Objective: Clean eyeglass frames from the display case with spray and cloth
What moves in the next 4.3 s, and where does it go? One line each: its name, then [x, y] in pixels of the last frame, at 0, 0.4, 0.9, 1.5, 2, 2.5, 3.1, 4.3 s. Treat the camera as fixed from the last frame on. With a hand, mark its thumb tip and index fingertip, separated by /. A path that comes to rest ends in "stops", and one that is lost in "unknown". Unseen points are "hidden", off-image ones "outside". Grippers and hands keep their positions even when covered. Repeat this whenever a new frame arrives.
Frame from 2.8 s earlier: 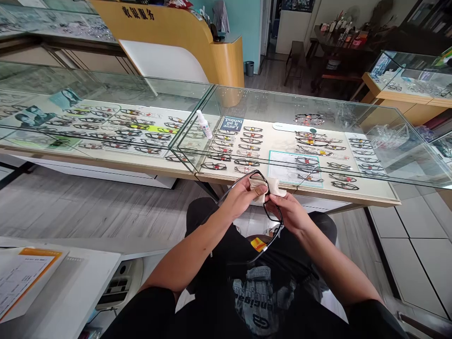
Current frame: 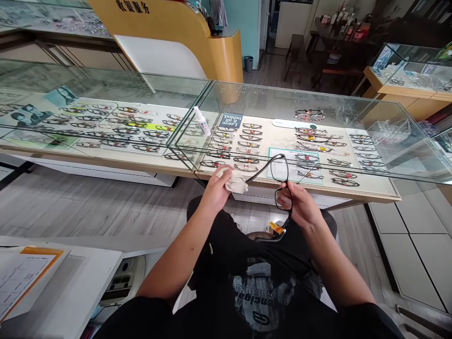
black eyeglasses with yellow tag: [284, 185] [290, 179] [300, 172] [303, 173] [335, 169] [347, 165] [314, 166] hidden
cream cleaning cloth: [235, 182] [232, 187] [245, 204] [253, 194] [251, 143] stops
left hand: [234, 171]/[231, 171] [235, 182]/[226, 182] [249, 188]/[247, 188] [266, 180]/[263, 179] [264, 119]/[250, 116] [260, 125]/[259, 115] [286, 182]/[295, 183] unknown
right hand: [287, 183]/[280, 188] [294, 177]/[289, 180] [302, 173]/[298, 177] [307, 175]/[301, 176] [339, 174]/[332, 172] [351, 168]/[340, 165] [319, 168]/[310, 167] unknown

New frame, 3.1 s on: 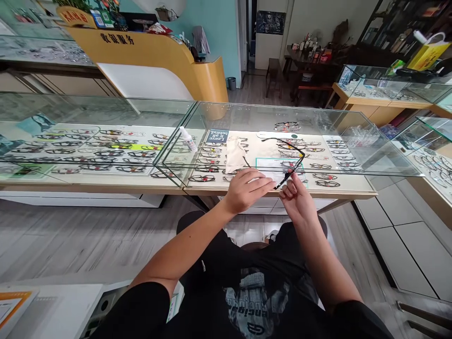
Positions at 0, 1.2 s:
black eyeglasses with yellow tag: [291, 171] outside
left hand: [269, 188]/[276, 188] outside
right hand: [295, 172]/[289, 172] [399, 12]/[367, 17]

